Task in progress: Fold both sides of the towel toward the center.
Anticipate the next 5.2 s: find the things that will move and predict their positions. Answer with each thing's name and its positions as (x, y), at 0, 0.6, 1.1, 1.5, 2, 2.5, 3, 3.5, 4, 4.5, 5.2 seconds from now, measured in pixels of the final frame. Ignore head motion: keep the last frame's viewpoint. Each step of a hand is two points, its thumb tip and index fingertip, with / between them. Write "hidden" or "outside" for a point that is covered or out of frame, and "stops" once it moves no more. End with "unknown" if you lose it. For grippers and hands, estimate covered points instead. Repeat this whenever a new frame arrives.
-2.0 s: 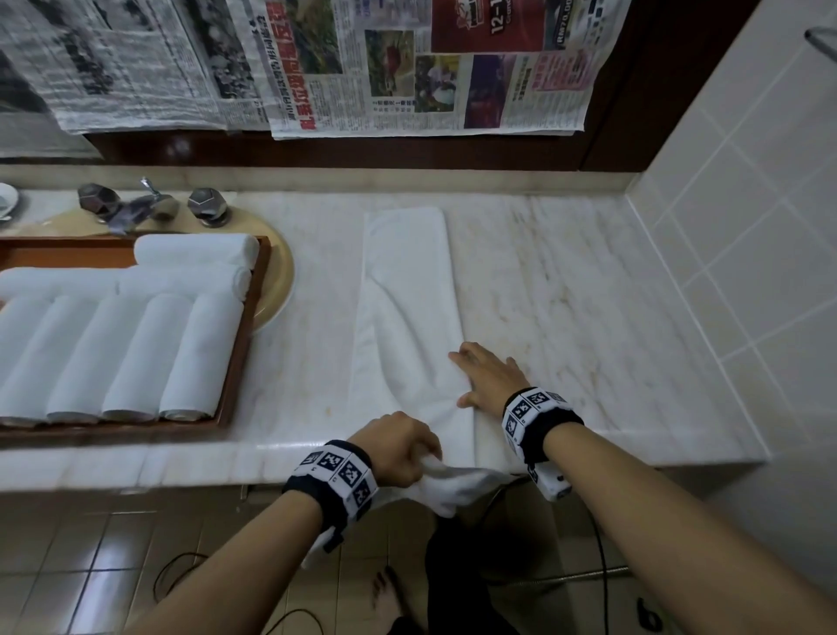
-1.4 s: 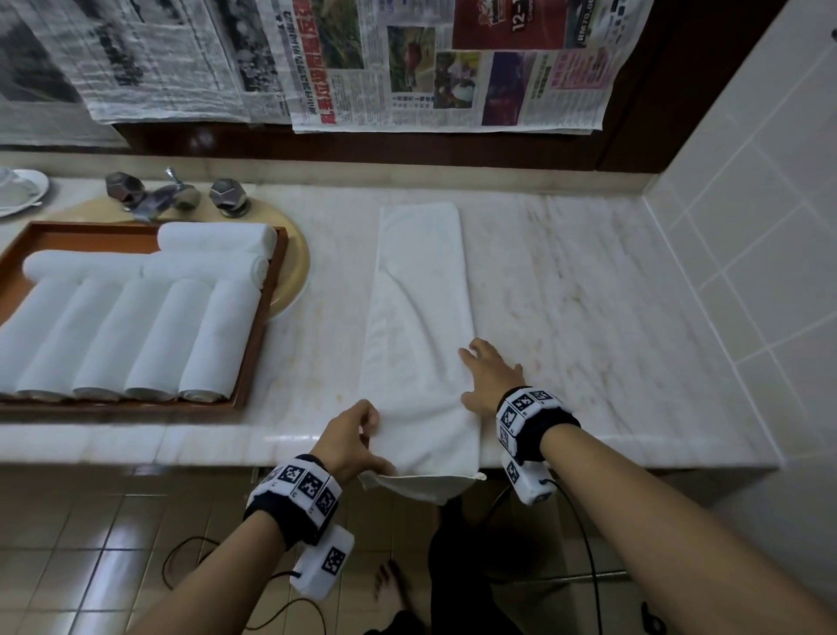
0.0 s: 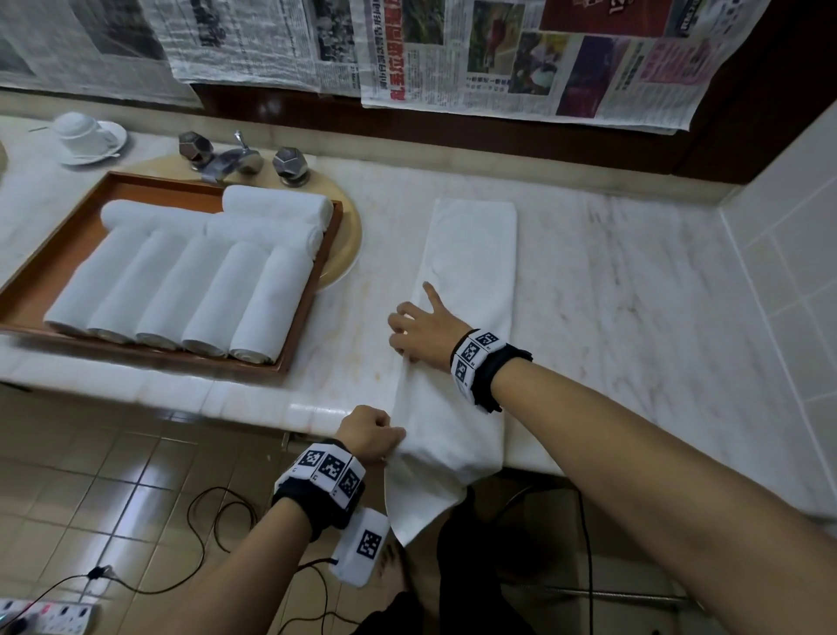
white hand towel: (456, 360) (457, 354) (459, 354) (456, 358) (457, 362) (453, 360) (454, 352) (455, 331) (457, 347) stops
left hand: (401, 434)/(389, 441) (395, 402)/(394, 412) (401, 381)/(395, 388) (402, 366)/(397, 376) (406, 337)/(400, 347) (463, 289)/(444, 267) (471, 275)/(459, 249) (477, 233)/(472, 213) (429, 265)/(421, 242) (441, 334)/(434, 304) (400, 365)/(386, 332)
right hand: (414, 338)/(405, 341) (418, 321)/(406, 322) (427, 306)/(408, 309) (424, 295)/(410, 298) (414, 284)/(403, 284) (476, 290)/(493, 263) (481, 285)/(498, 258) (492, 238)/(502, 216) (526, 277)/(544, 258) (496, 354)/(515, 322) (513, 383)/(539, 352)

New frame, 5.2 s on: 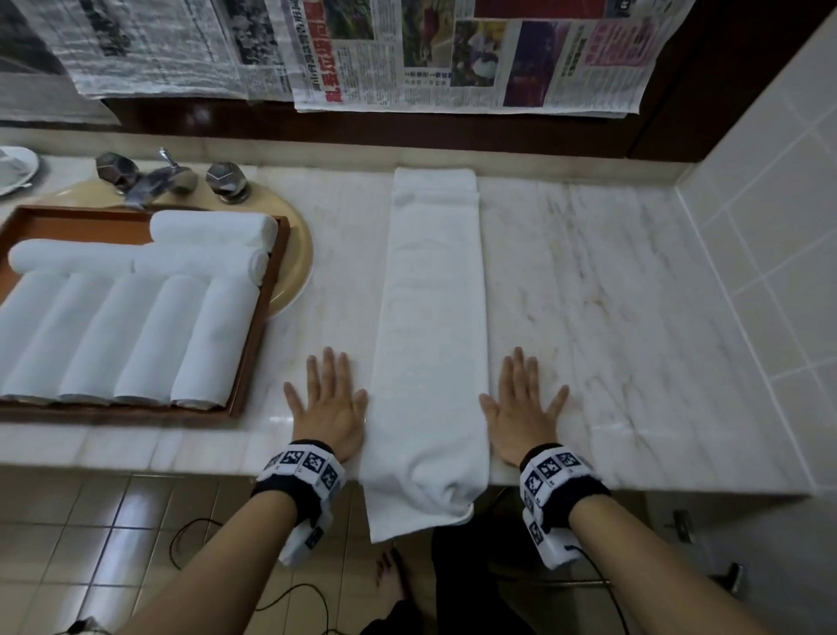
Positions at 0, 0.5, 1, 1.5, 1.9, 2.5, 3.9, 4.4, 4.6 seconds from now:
white hand towel: (430, 351) (429, 343) (431, 315) (438, 309) (437, 308) (432, 315) (436, 318) (435, 325) (434, 328)
left hand: (364, 391)/(347, 357) (403, 370)/(403, 333) (401, 343)/(396, 306) (404, 372)/(422, 339) (408, 386)/(437, 360) (363, 401)/(370, 399) (402, 343)/(375, 326) (438, 286)/(415, 268) (406, 270)/(376, 269)
right hand: (484, 396)/(507, 361) (448, 374)/(458, 335) (448, 351)/(470, 301) (476, 381)/(479, 362) (483, 429)/(475, 413) (446, 442)/(444, 427) (463, 369)/(485, 336) (464, 308)/(481, 279) (474, 301)/(493, 276)

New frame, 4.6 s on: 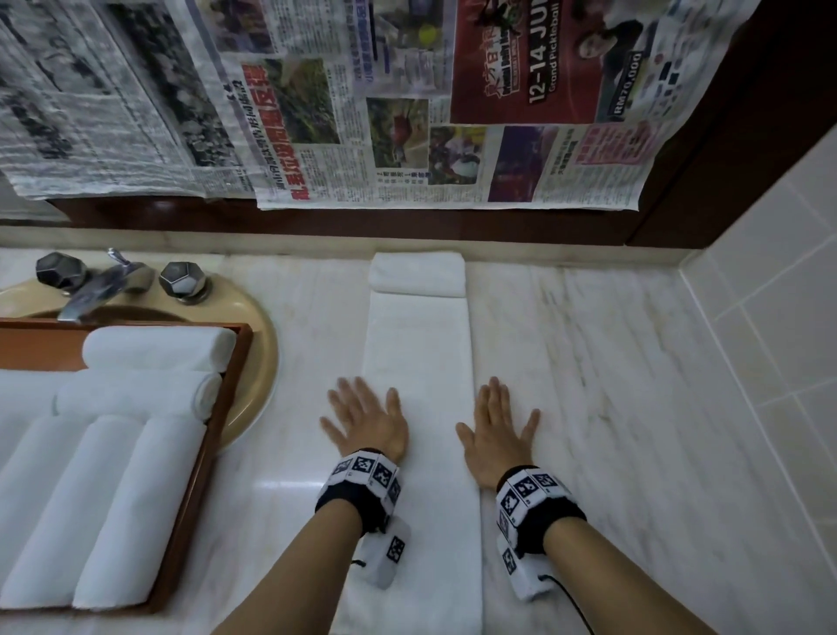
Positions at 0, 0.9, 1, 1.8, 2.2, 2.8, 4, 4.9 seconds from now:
white hand towel: (418, 439) (415, 418) (415, 427) (414, 457) (414, 464) (415, 478) (413, 473) (415, 468)
left hand: (381, 388)/(348, 382) (404, 350)/(392, 324) (421, 383)/(417, 352) (390, 582)/(389, 521) (367, 575)/(362, 520) (362, 630)/(364, 614) (369, 613)/(366, 597) (366, 587)/(373, 585)
right hand: (461, 421)/(483, 387) (439, 396)/(451, 358) (436, 408)/(444, 368) (433, 595)/(442, 522) (467, 583)/(479, 528) (471, 629)/(467, 617) outside (478, 595)/(467, 588)

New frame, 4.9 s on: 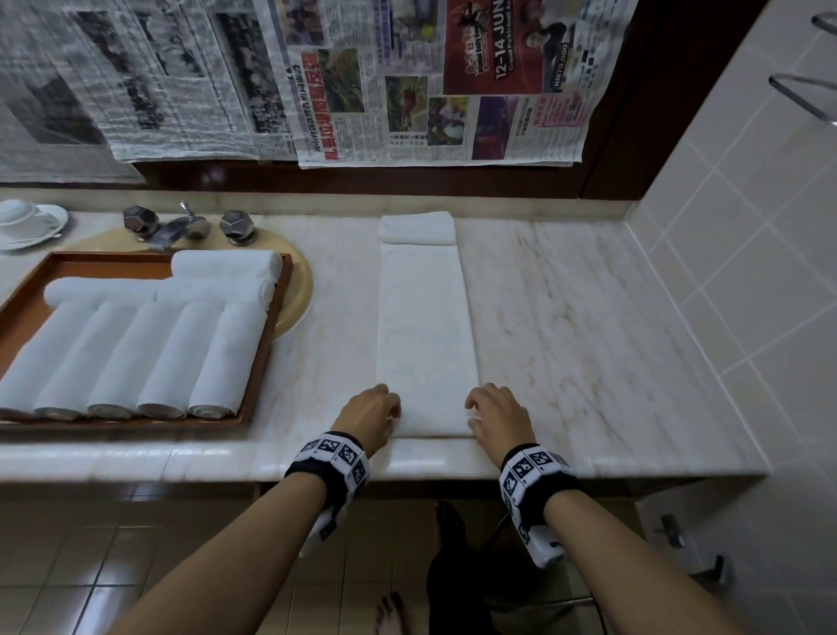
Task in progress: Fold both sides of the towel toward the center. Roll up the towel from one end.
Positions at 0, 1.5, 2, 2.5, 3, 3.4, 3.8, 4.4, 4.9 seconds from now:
white hand towel: (425, 330) (425, 329) (423, 334) (423, 332) (424, 336) (422, 343) stops
left hand: (392, 413)/(397, 416) (415, 423)/(406, 407) (404, 408)/(404, 398) (416, 415)/(411, 406) (385, 427)/(394, 420) (400, 402)/(410, 400) (399, 456)/(404, 432) (391, 419)/(404, 413) (396, 418)/(419, 398)
right hand: (474, 417)/(466, 414) (457, 429)/(455, 418) (458, 412)/(456, 406) (447, 433)/(449, 421) (459, 413)/(442, 403) (452, 415)/(445, 415) (447, 451)/(439, 427) (448, 441)/(436, 419) (438, 455)/(430, 419)

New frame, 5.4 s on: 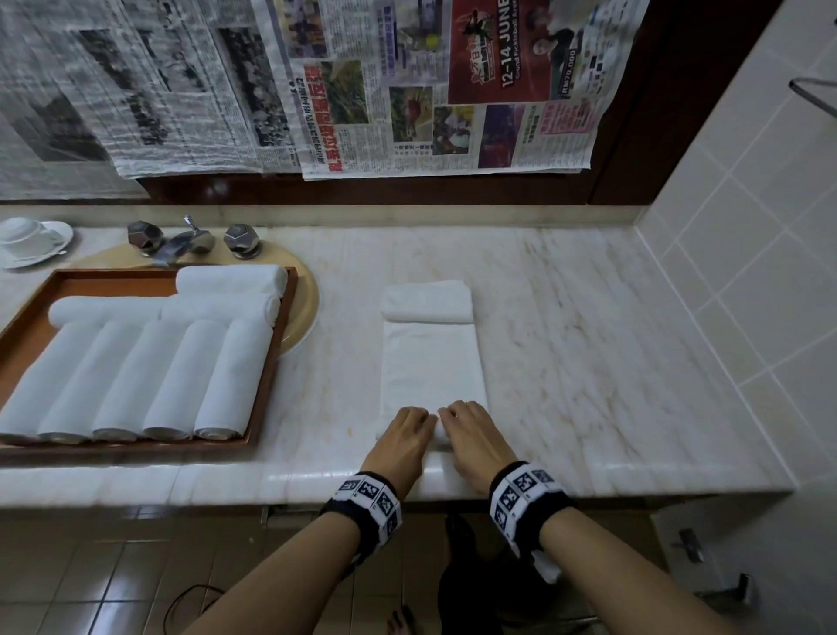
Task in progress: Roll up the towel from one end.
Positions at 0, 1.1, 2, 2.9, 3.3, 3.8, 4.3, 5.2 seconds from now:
white hand towel: (432, 372) (426, 384) (428, 393) (427, 392) (430, 368) (430, 375) (433, 357) (439, 329)
left hand: (406, 458)/(431, 430) (407, 462)/(428, 422) (411, 441)/(426, 412) (417, 444)/(431, 406) (423, 408)/(428, 399) (409, 442)/(428, 404) (409, 403)/(429, 369) (427, 361)/(432, 325)
right hand: (460, 448)/(443, 422) (455, 431)/(430, 407) (466, 449)/(447, 412) (482, 337)/(461, 328) (446, 397)/(441, 393) (447, 396)/(438, 385) (453, 380)/(441, 367) (454, 325)/(445, 317)

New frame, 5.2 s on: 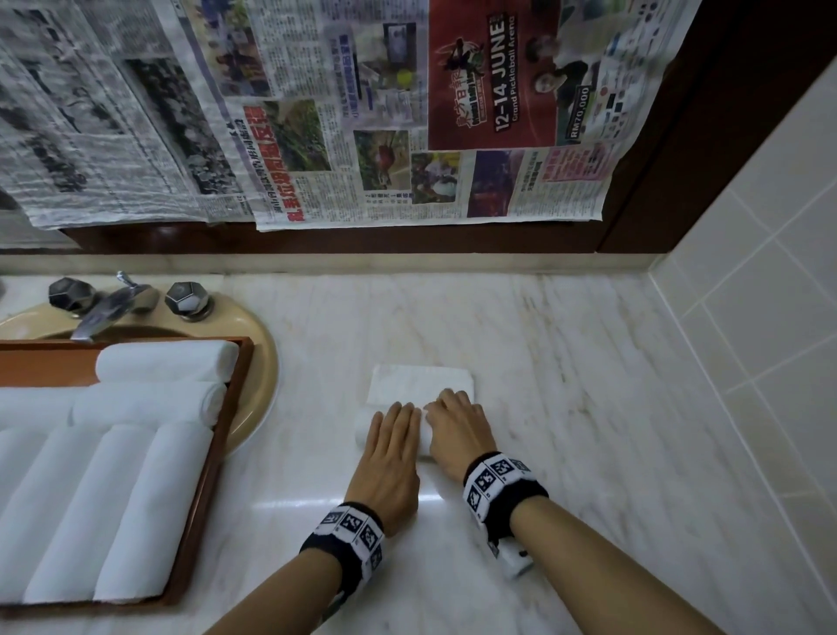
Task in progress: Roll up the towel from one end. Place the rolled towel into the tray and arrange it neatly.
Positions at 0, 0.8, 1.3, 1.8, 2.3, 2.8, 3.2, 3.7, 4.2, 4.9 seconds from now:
white hand towel: (420, 414) (426, 383) (387, 377) (99, 358) (60, 363) (89, 367) (74, 365) (74, 365) (180, 363) (419, 372)
brown wooden tray of rolled towels: (55, 467) (55, 467) (55, 467) (55, 467) (55, 467) (55, 467) (51, 466) (57, 470) (184, 475) (464, 478)
left hand: (401, 468)/(409, 417) (416, 412)/(418, 354) (375, 398)/(374, 355) (62, 381)/(74, 330) (22, 374)/(34, 354) (46, 370)/(59, 357) outside outside (20, 424)/(36, 447) (316, 438)/(311, 444)
right hand: (436, 420)/(426, 405) (432, 409)/(436, 354) (383, 407)/(396, 366) (111, 400)/(166, 340) (154, 420)/(212, 363) (157, 421)/(216, 364) (141, 424)/(231, 388) (153, 446)/(218, 411) (306, 453)/(342, 428) (600, 478)/(593, 445)

